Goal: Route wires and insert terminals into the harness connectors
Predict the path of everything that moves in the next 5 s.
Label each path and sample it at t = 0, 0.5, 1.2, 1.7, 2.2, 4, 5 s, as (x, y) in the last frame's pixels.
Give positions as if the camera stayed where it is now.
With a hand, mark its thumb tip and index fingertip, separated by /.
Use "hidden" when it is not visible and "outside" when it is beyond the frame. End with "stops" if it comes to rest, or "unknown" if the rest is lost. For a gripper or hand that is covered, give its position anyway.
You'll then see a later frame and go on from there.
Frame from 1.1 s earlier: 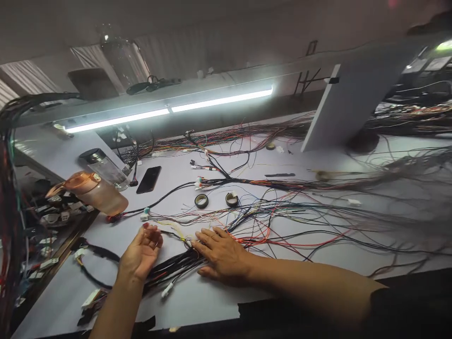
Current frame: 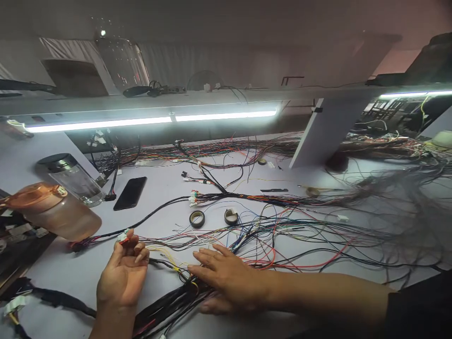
white and orange connector with wire: (124, 238) (126, 238) (133, 236) (135, 236) (105, 248) (145, 239) (148, 240)
left hand: (122, 245)/(131, 235) (125, 244)/(132, 232) (132, 240)/(138, 231) (133, 237)/(137, 230) (97, 251)/(110, 241) (150, 235)/(148, 235) (149, 230)/(148, 237)
right hand: (202, 314)/(189, 269) (205, 204)/(203, 201) (202, 194)/(204, 198) (202, 196)/(203, 199) (201, 199)/(203, 202) stops

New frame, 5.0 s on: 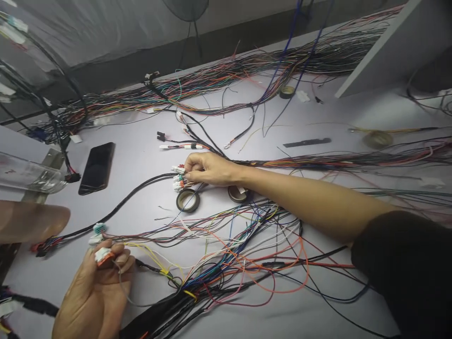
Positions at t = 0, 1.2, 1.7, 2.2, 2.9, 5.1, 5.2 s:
white and orange connector with wire: (105, 257) hidden (176, 184) stops
black harness branch with white connector cluster: (179, 177) (179, 178) (179, 172) (183, 168) (183, 169) (182, 174) (182, 174)

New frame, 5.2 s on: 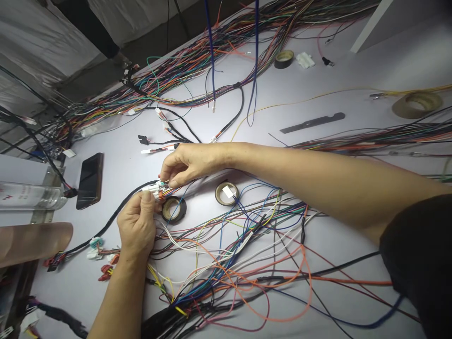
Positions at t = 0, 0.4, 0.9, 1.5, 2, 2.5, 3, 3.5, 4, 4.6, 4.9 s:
right hand: (173, 188)/(166, 188) (177, 183)/(168, 189) (178, 188)/(172, 189) (178, 186)/(173, 189) (177, 186)/(173, 191) (173, 191)/(173, 192) (173, 189)/(173, 191) (179, 194)/(174, 192) (170, 197)/(174, 192) (165, 177)/(170, 185) (161, 188)/(171, 189)

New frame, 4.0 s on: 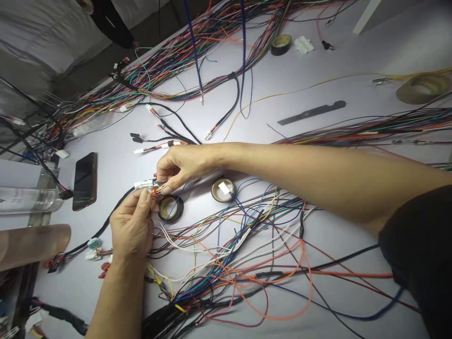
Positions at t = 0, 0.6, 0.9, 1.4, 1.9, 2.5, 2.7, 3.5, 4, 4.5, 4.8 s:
white and orange connector with wire: (153, 192) (148, 190) (147, 191) (148, 191) (148, 192) (150, 192) (150, 193) (155, 194) (131, 232) (109, 267) (105, 273)
black harness branch with white connector cluster: (149, 183) (146, 182) (145, 182) (145, 184) (147, 184) (148, 185) (148, 184) (158, 184) stops
left hand: (149, 193)/(154, 199) (147, 192)/(152, 193) (147, 191)/(151, 193) (147, 193)/(150, 195) (148, 195)/(152, 192) (149, 195)/(154, 196) (148, 195)/(152, 191) (147, 197)/(153, 191) (96, 228)/(103, 207) (111, 275)/(105, 265) (108, 277)/(100, 267)
right hand: (164, 196)/(168, 191) (158, 176)/(164, 184) (153, 187)/(165, 188) (161, 195)/(165, 190) (162, 194)/(164, 191) (164, 189)/(166, 193) (163, 188)/(166, 191) (163, 194)/(167, 192) (157, 198)/(166, 195) stops

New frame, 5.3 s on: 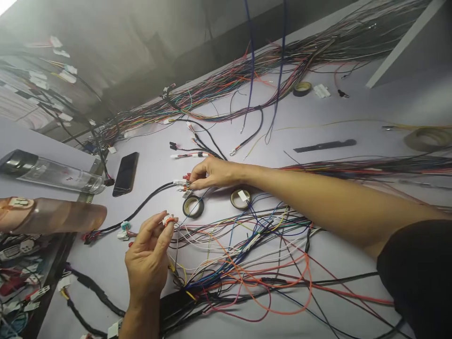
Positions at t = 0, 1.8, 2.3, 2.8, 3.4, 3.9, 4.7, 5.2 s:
white and orange connector with wire: (169, 220) (97, 276) (84, 281) (80, 284) (78, 286) (79, 286) (75, 289) (76, 289)
left hand: (171, 228)/(162, 215) (100, 284)/(101, 267) (88, 286)/(90, 268) (82, 296)/(83, 272) (78, 296)/(81, 273) (78, 295)/(81, 274) (75, 298)/(77, 278) (74, 300)/(77, 278)
right hand: (193, 189)/(194, 190) (175, 219)/(173, 210) unknown

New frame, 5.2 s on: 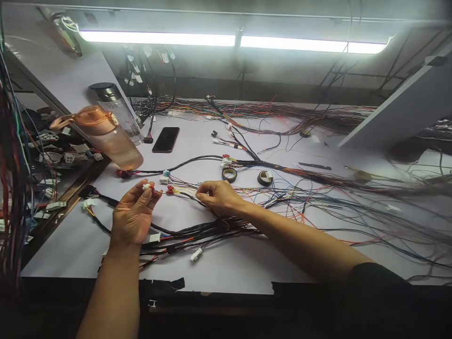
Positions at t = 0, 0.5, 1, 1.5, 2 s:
right hand: (198, 196)/(197, 198) (196, 201)/(196, 203) (198, 196)/(196, 200) (202, 197)/(207, 201) (197, 197)/(198, 198)

